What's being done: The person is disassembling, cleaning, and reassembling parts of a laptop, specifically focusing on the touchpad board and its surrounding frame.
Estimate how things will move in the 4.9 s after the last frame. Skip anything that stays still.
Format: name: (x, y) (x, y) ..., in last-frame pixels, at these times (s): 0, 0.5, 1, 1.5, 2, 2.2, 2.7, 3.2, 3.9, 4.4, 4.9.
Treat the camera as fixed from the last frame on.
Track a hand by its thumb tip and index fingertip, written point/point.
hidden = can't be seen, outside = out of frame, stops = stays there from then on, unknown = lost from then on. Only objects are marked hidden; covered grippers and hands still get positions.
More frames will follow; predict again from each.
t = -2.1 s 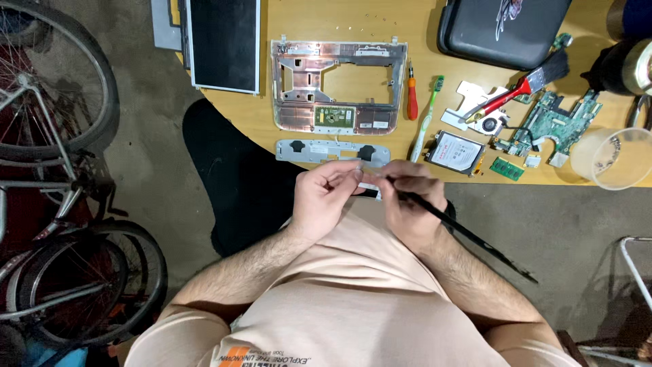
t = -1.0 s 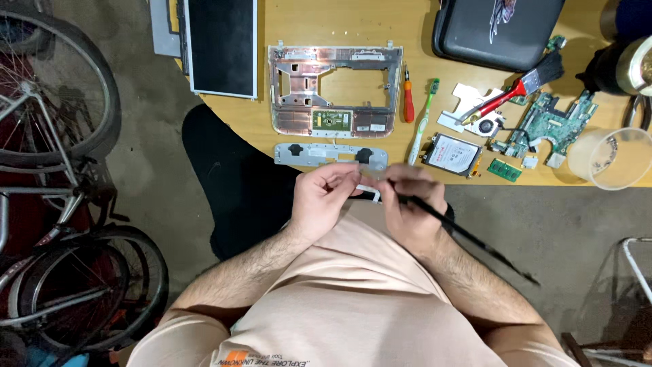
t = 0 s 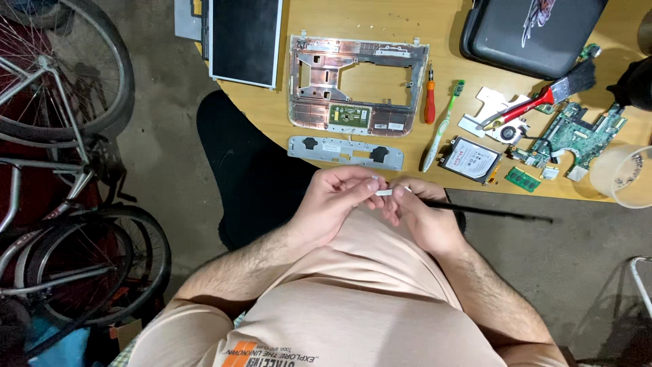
thin black paintbrush: (469, 209) (466, 212) (451, 245) (437, 211) (388, 127) (371, 109) (424, 110) (403, 71) (395, 69) (390, 61) (386, 61)
white ribbon cable: (385, 192) (394, 173) (386, 195) (380, 164) (369, 107) (365, 88) (369, 75) stops
left hand: (377, 185)/(384, 176) (379, 181)/(379, 172) (379, 197)/(382, 187) (371, 168)/(366, 160) (343, 136)/(342, 127) (335, 130)/(334, 127) (342, 120)/(348, 112) (345, 121)/(348, 119) stops
right hand: (394, 187)/(391, 206) (388, 188)/(392, 180) (386, 196)/(387, 196) (380, 166)/(381, 166) (374, 93)/(375, 93) (367, 80)/(375, 69) (374, 107)/(386, 104) (367, 93)/(374, 88) (365, 94)/(370, 87) (361, 91)/(366, 84) (360, 90)/(362, 84)

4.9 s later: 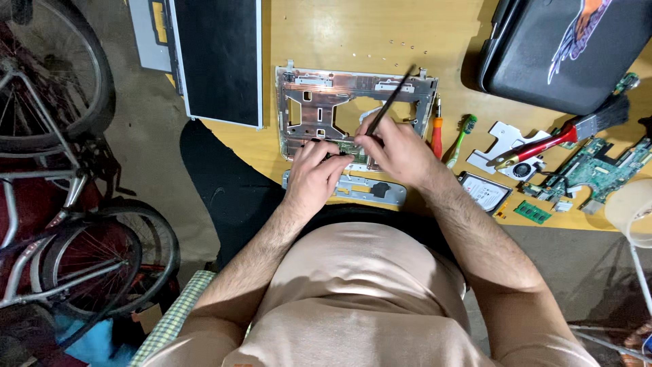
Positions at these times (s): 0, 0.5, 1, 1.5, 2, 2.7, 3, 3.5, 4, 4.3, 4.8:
thin black paintbrush: (388, 103) (390, 110) (391, 107) (392, 117) (402, 114) (394, 112) (396, 113) (394, 113) (396, 104) (443, 108) (442, 123)
right hand: (359, 136)/(361, 130) (360, 138)/(364, 132) (361, 136)/(364, 132) (360, 140)/(363, 136) (364, 137)/(367, 133) (363, 138)/(368, 134) (363, 137)/(367, 132) (361, 138)/(366, 133) (365, 135)/(368, 131) (393, 129)/(397, 130) (396, 146)/(399, 144)

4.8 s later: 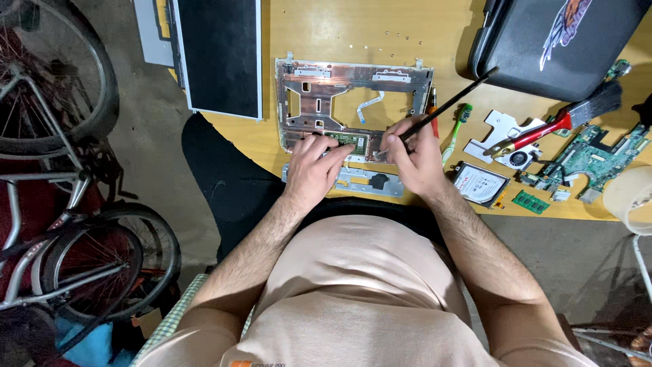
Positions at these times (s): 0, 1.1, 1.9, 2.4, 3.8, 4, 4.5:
thin black paintbrush: (438, 111) (394, 167) (393, 167) (377, 173) (374, 195) (376, 191) (403, 138)
left hand: (343, 154)/(350, 151) (333, 153)/(328, 139) stops
right hand: (393, 135)/(396, 133) (354, 157)/(358, 159) (355, 152)/(359, 155) (347, 156)/(348, 160) (345, 166)/(348, 170) (344, 161)/(349, 167) (357, 134)/(363, 135)

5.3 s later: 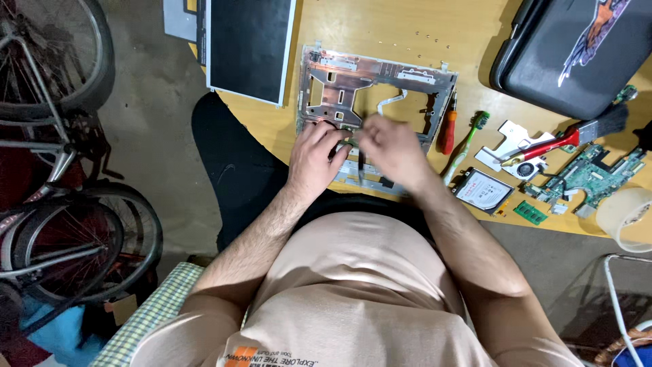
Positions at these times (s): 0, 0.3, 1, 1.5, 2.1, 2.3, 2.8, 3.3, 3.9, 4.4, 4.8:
thin black paintbrush: (362, 161) (420, 101) (402, 121) (383, 151) (406, 164) (407, 165) (405, 166) (402, 166) (344, 150) (317, 108) (329, 106)
left hand: (347, 147)/(349, 137) (349, 147)/(348, 134) (349, 147)/(347, 132) (348, 148)/(346, 133) (348, 148)/(347, 132) (349, 148)/(346, 132) (349, 148)/(346, 132) (348, 147)/(346, 133) (358, 164)/(370, 157) (325, 140)/(312, 135) (336, 140)/(321, 133)
right hand: (358, 133)/(362, 135) (372, 127)/(387, 115) (364, 134)/(373, 131) (355, 138)/(363, 143) (364, 143)/(366, 150) (366, 144)/(366, 152) (368, 140)/(366, 150) (362, 144)/(364, 148) (359, 187)/(366, 175) (551, 159)/(547, 145) (558, 169)/(549, 136)

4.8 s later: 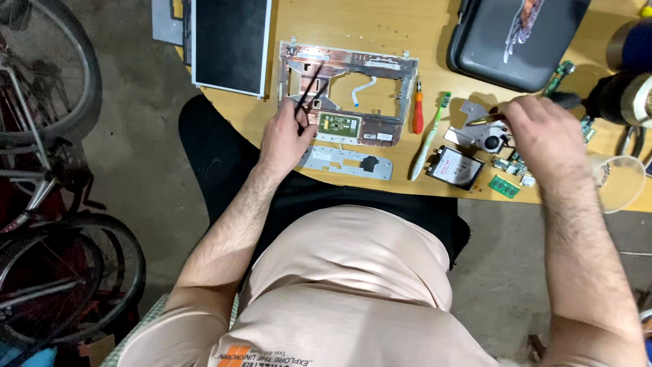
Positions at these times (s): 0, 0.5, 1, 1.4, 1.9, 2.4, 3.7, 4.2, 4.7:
thin black paintbrush: (306, 94) (308, 92) (305, 90) (305, 89) (305, 89) (306, 89) (312, 90) (319, 107) (369, 127)
wide red-handled brush: (525, 110) (395, 128) (352, 124) (368, 131) (378, 133) (369, 132) (501, 129) (481, 124) (474, 119)
left hand: (314, 127)/(300, 119) (314, 129)/(302, 122) (312, 130)/(301, 122) (312, 129)/(300, 121) (312, 130)/(300, 122) (313, 130)/(301, 121) (315, 121)/(302, 117) (304, 118)/(317, 127) (371, 144)/(373, 137)
right hand: (517, 137)/(503, 106) (410, 127)/(412, 126) (351, 126)/(367, 125) (371, 134)/(389, 133) (378, 130)/(388, 129) (366, 133)/(377, 133) (478, 156)/(478, 141) (429, 159)/(448, 143) (372, 152)/(369, 167)

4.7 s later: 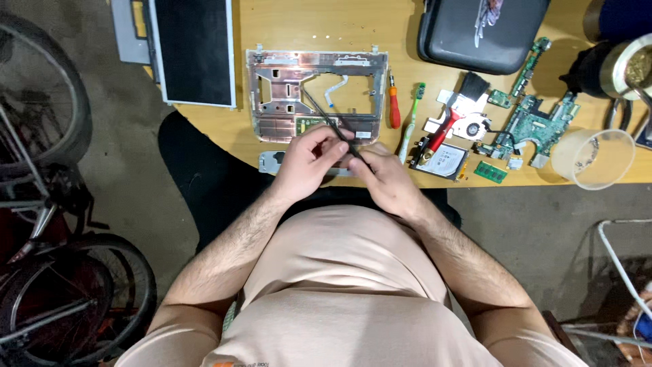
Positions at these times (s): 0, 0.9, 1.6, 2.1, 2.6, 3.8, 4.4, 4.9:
thin black paintbrush: (338, 133) (407, 78) stops
white ribbon cable: (333, 89) (333, 89) (333, 89) (333, 89) (333, 89) (333, 89) (328, 92) (327, 111)
orange screwdriver: (394, 103) (405, 93) (387, 119) (355, 117) (356, 119) (356, 118) (338, 97) (334, 100)
left hand: (346, 147)/(349, 139) (308, 134)/(313, 123) stops
right hand: (349, 154)/(349, 168) (410, 107)/(410, 89) (367, 123)/(375, 121) (340, 122)/(360, 104) (340, 118)/(361, 110) (341, 119)/(361, 108) (335, 93)/(329, 86) (330, 100)/(330, 95)

